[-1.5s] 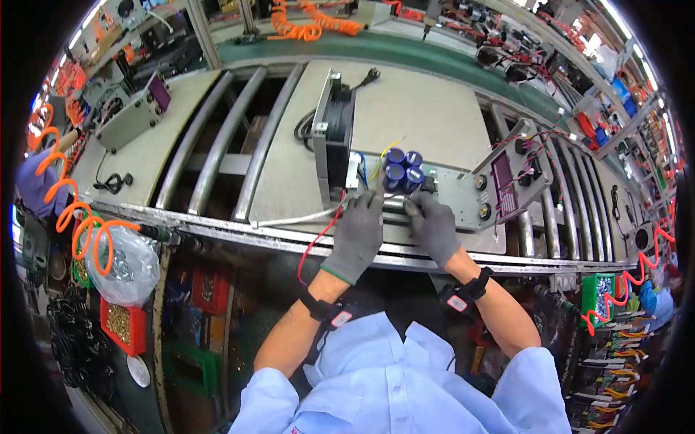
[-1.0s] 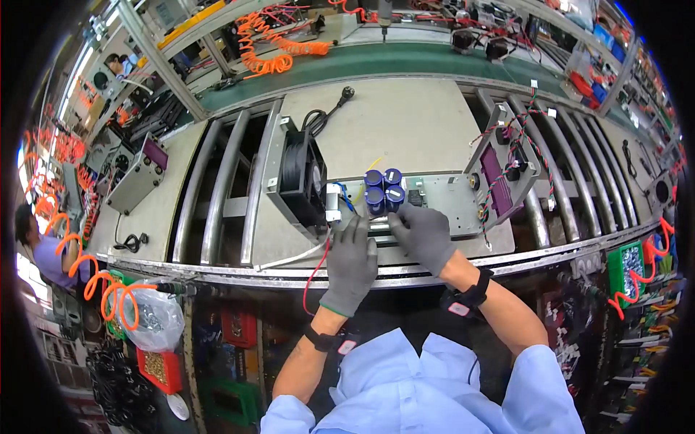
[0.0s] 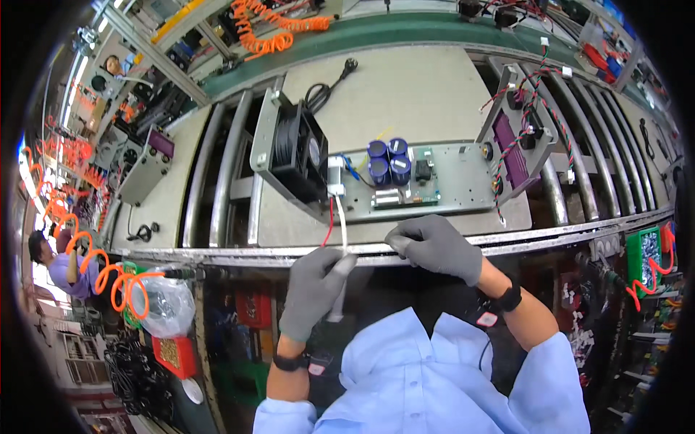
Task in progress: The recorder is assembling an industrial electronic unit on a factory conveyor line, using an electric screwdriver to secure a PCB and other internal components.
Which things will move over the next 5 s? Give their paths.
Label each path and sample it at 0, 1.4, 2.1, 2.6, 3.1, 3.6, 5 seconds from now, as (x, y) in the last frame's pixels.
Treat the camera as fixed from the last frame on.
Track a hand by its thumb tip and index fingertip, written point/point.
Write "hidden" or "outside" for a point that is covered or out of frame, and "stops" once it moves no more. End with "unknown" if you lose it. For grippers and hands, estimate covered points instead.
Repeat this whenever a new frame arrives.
white sleeved wire: (344, 241) (366, 144) (370, 140) (376, 149) stops
red wire: (329, 230) (329, 230) (342, 237) (384, 220) (387, 185) (387, 188) (396, 181)
left hand: (343, 254)/(339, 250) (378, 190)/(370, 164) (340, 254)/(336, 254) (391, 216)/(394, 224) (398, 220)/(394, 211) (397, 222)/(395, 214) (380, 170)/(373, 167)
right hand: (395, 242)/(393, 244) (413, 186)/(418, 189) (406, 188)/(433, 179) (437, 248)/(439, 240) (437, 170)/(440, 165) (440, 170)/(444, 167) (511, 281)/(514, 268)

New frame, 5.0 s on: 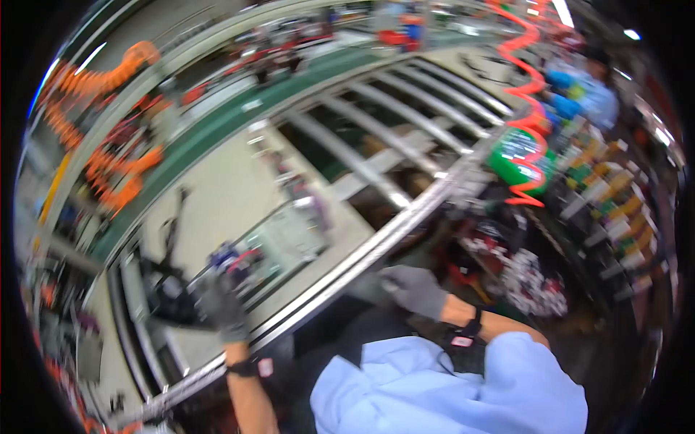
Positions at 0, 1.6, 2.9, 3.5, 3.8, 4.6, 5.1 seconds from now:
black cable with white connectors: hidden hidden (238, 120) (272, 228) (265, 236) (291, 174) (289, 166)
left hand: (229, 274)/(224, 274) (281, 321)/(271, 307) (279, 305)/(265, 291) (282, 311)/(269, 298) (282, 313)/(267, 299) (285, 311)/(269, 297) (281, 306)/(265, 293)
right hand: (389, 285)/(384, 273) (484, 243)/(479, 242) (230, 215)/(231, 211) (259, 243)/(267, 239) (254, 251)/(262, 244) (246, 250)/(258, 243) (244, 242)/(247, 236)

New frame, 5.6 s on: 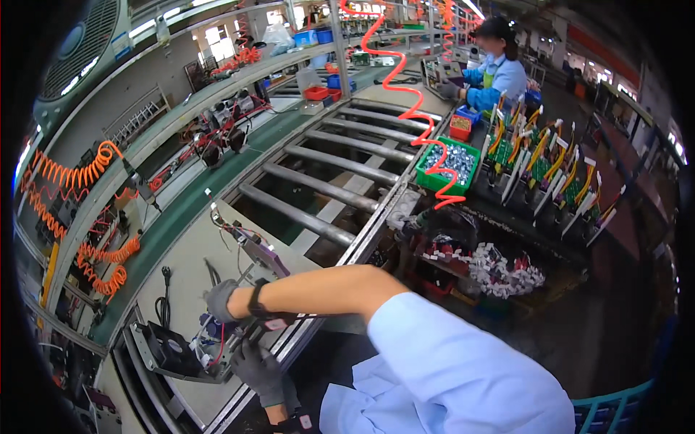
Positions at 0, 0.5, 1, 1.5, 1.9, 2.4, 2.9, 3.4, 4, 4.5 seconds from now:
black cable with white connectors: (213, 273) (227, 267) stops
large green circuit board assembly: (592, 215) (592, 215) (593, 222) (601, 212) (567, 203) (254, 401) (171, 375) (205, 357) (190, 347) (196, 360)
left hand: (259, 351)/(245, 342) (254, 351)/(237, 340) (236, 351)/(227, 343) (238, 351)/(229, 337) (423, 326)/(398, 294) (305, 374)/(273, 356) (208, 382)/(176, 377) (269, 400)/(165, 375) (222, 428)/(232, 387) (228, 403)/(230, 373)
right hand: (224, 311)/(216, 302) (507, 225)/(507, 219) (597, 196)/(594, 203) (623, 206)/(620, 219) (556, 235)/(552, 243) (371, 297)/(390, 330) (316, 370)/(275, 339) (291, 332)/(269, 327) (279, 332)/(266, 329) (281, 346)/(265, 341)

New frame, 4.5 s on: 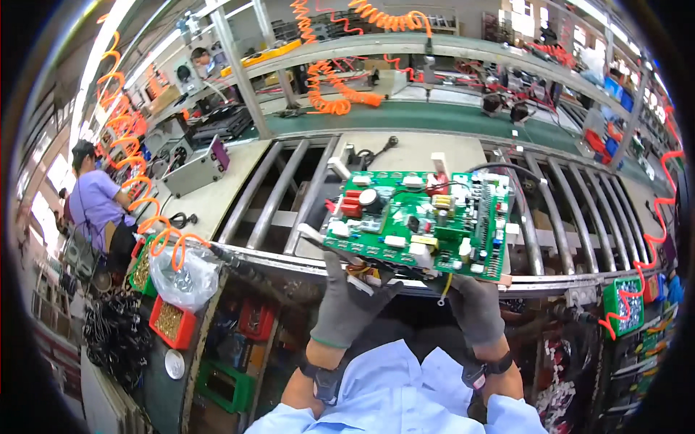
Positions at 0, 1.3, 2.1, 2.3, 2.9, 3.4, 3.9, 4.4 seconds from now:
large green circuit board assembly: (418, 222) (371, 161) (414, 163) (395, 162) (422, 170) (434, 188) stops
left hand: (369, 270)/(387, 254) (288, 224)/(319, 193) (349, 200)/(383, 190) (332, 200)/(370, 179) (374, 184)/(387, 183) (394, 198)/(402, 202) (393, 195)/(398, 198) (398, 196)/(405, 204)
right hand: (445, 279)/(441, 264) (487, 175)/(489, 142) (495, 159)/(490, 150) (495, 142)/(482, 147) (516, 145)/(505, 158) (522, 146)/(502, 158) (527, 145)/(500, 141) (513, 143)/(496, 149)

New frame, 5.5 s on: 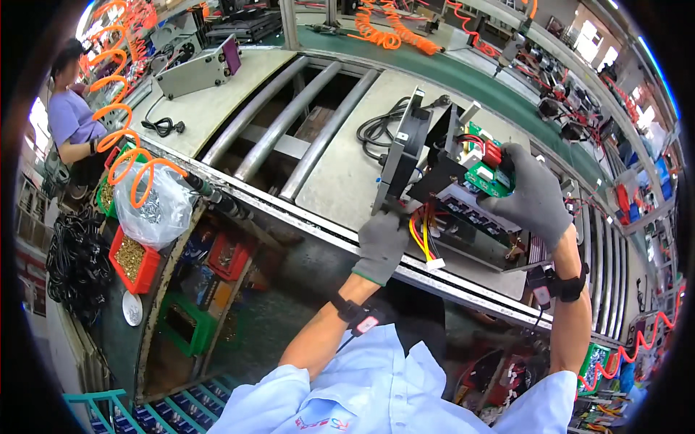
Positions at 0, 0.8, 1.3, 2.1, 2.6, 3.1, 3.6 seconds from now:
large green circuit board assembly: (478, 184) (487, 177) (489, 177) (484, 171) (483, 184) (478, 176) (481, 183)
left hand: (404, 221)/(398, 215) (409, 211)/(406, 211) (408, 212)/(407, 210) (414, 212)/(403, 212) (407, 223)/(405, 224) stops
right hand: (491, 197)/(505, 153) (499, 183)/(509, 138) (498, 181)/(510, 138) (495, 181)/(501, 138) (494, 197)/(510, 154) (490, 190)/(502, 146) (488, 200)/(504, 156)

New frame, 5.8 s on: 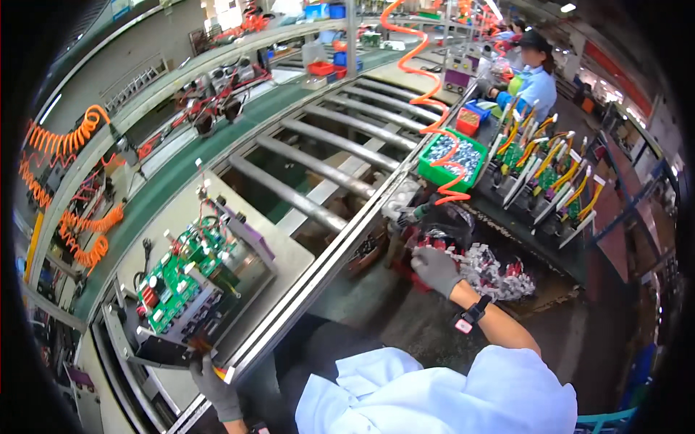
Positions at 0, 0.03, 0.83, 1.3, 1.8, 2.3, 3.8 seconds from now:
right-angle power screwdriver: outside outside outside outside outside outside (249, 367)
left hand: (218, 363)/(203, 350) (218, 365)/(202, 351) (207, 401)/(192, 393) (202, 422)/(194, 418) outside outside (289, 376)/(276, 371)
right hand: (416, 260)/(416, 254) (426, 251)/(424, 245) (458, 163)/(457, 152) (310, 184)/(303, 171) (303, 159)/(300, 149) (467, 129)/(469, 124) (295, 293)/(287, 288)

